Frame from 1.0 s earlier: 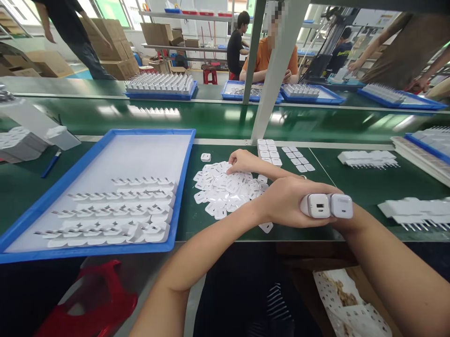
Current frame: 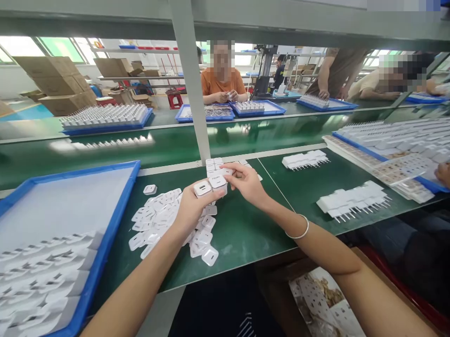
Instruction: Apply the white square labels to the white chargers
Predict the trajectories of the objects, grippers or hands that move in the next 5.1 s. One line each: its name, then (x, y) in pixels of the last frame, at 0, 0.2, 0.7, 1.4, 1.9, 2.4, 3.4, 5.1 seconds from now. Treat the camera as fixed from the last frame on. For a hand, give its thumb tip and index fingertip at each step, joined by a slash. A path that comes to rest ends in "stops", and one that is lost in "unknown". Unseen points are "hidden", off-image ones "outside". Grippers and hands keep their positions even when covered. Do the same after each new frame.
pair of white chargers: (210, 186) (213, 189) (214, 193) (214, 198) (216, 198) (217, 198) (219, 197) (104, 201)
white square label: (226, 171) (229, 174) (226, 179) (214, 199) (215, 200) (216, 200) (215, 201) (94, 198)
left hand: (226, 192)/(223, 182) (228, 193)/(223, 181) (226, 195)/(224, 179) (227, 198)/(225, 181) (229, 198)/(227, 182) (230, 200)/(227, 183) (228, 197)/(230, 186) (111, 218)/(117, 205)
right hand: (222, 177)/(220, 169) (227, 172)/(229, 171) (226, 183)/(226, 173) (215, 205)/(216, 192) (216, 204)/(217, 194) (216, 205)/(220, 190) (216, 206)/(221, 191) (218, 198)/(215, 197)

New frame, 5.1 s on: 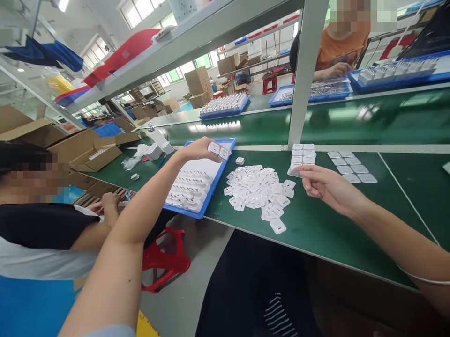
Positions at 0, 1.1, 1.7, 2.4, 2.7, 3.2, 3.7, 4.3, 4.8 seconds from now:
pair of white chargers: (219, 151) hidden hidden (209, 163) stops
pair of white chargers: outside outside outside (275, 151) (274, 154) (282, 147) (291, 151) (290, 156) (292, 161)
white square label: (295, 170) (329, 145) (342, 176) (325, 161) (318, 154) (306, 144) (322, 138) (311, 157) (306, 165)
left hand: (220, 162)/(222, 156) (285, 125)/(268, 114) (341, 182)/(348, 178) (293, 152)/(294, 150) (288, 150)/(289, 152) (287, 149)/(303, 143) (306, 168)/(310, 148) (302, 172)/(313, 154) (303, 180)/(317, 165)
right hand: (299, 171)/(295, 171) (328, 150)/(328, 146) outside (280, 164)/(288, 144) (275, 169)/(285, 149) (308, 146)/(314, 141) (319, 139)/(324, 135) (315, 158)/(311, 151) (308, 166)/(304, 161)

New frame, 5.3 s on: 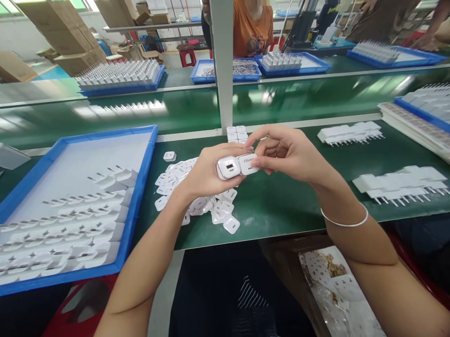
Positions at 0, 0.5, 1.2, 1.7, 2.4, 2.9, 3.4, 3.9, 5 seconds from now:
pair of white chargers: (238, 166) (239, 168) (230, 156) (242, 174) (246, 180) (246, 181) (247, 183) (248, 188) (246, 177)
white square label: (248, 164) (248, 166) (238, 150) (253, 176) (256, 183) (256, 184) (256, 186) (256, 191) hidden
white square label: hidden hidden (253, 136) (239, 173) (242, 180) (241, 180) (243, 182) (244, 187) (237, 175)
left hand: (245, 179)/(256, 157) (246, 179)/(257, 161) (245, 172)/(252, 147) (250, 189)/(253, 177) (254, 197)/(250, 186) (254, 196)/(253, 185) (251, 197)/(251, 188) (250, 202)/(254, 193) (252, 193)/(256, 174)
right hand: (250, 166)/(248, 153) (249, 168)/(257, 151) (248, 145)/(252, 137) (246, 169)/(240, 167) (243, 178)/(238, 179) (240, 178)/(236, 178) (243, 181)/(243, 170) (244, 187)/(245, 174) (243, 190)/(239, 156)

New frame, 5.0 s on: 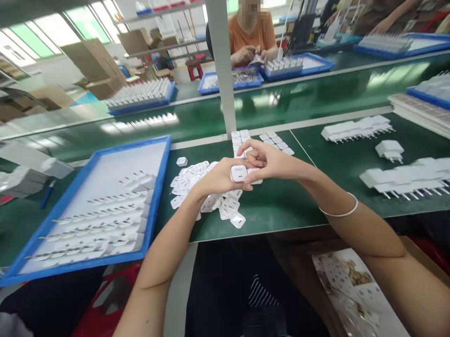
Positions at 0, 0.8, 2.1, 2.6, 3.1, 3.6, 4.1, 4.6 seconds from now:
pair of white chargers: (245, 174) (49, 206) (96, 208) (96, 209) (109, 197) stops
pair of white chargers: (379, 181) (379, 181) (379, 181) (379, 181) (379, 181) (379, 181) (379, 171) (384, 171)
left hand: (253, 189)/(256, 172) (89, 194)/(83, 188) (118, 203)/(121, 202) (114, 200)/(119, 203) (131, 173)/(145, 183) unknown
right hand: (244, 185)/(239, 156) (81, 178)/(100, 178) (113, 206)/(133, 199) (111, 201)/(136, 193) (152, 188)/(162, 184) (350, 217)/(334, 195) (363, 169)/(397, 170) (362, 172)/(390, 171)

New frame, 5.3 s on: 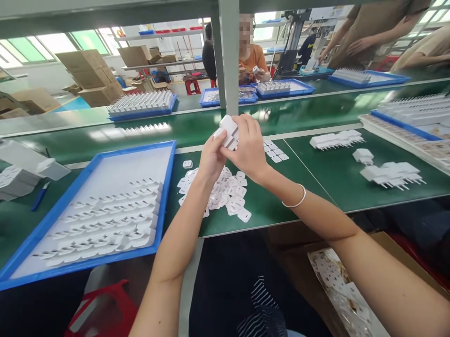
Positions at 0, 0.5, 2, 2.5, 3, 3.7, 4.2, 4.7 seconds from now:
pair of white chargers: (228, 133) (204, 133) (246, 157) (245, 153) (246, 150) (248, 152) stops
white square label: hidden hidden (253, 144) (256, 141) (264, 139) (256, 146) (256, 148) (254, 149)
left hand: (226, 130)/(233, 128) (208, 129)/(212, 126) (253, 162)/(255, 155) (256, 163)/(252, 151) (254, 155)/(255, 138) (256, 158)/(257, 138) (260, 161)/(255, 140) (260, 159)/(257, 142)
right hand: (225, 142)/(229, 118) (225, 159)/(226, 135) (250, 150)/(253, 149) (255, 146)/(254, 140) (262, 140)/(261, 134) (256, 148)/(257, 140) (258, 149)/(256, 142) (255, 149)/(256, 146)

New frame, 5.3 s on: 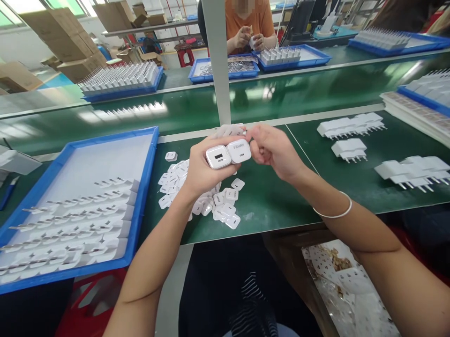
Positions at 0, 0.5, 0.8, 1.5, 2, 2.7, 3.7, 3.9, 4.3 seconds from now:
pair of white chargers: (229, 154) (238, 164) (241, 168) (236, 158) (237, 160) (233, 154) stops
white square label: (240, 151) (248, 164) (249, 169) (246, 156) (246, 159) (241, 150) stops
white square label: hidden (240, 142) (238, 150) (246, 133) (242, 144) (257, 127) (227, 162) stops
left hand: (244, 165)/(245, 142) (241, 178)/(253, 160) (239, 177)/(254, 166) (243, 172)/(250, 151) (240, 171)/(250, 153) (237, 159)/(244, 142) (249, 157)/(242, 133) stops
right hand: (244, 134)/(249, 141) (240, 143)/(239, 141) (240, 150)/(241, 152) (251, 132)/(251, 129) (253, 140)/(245, 144) (259, 129)/(260, 130) (234, 163)/(233, 152) (232, 163)/(233, 154) (232, 164)/(253, 150)

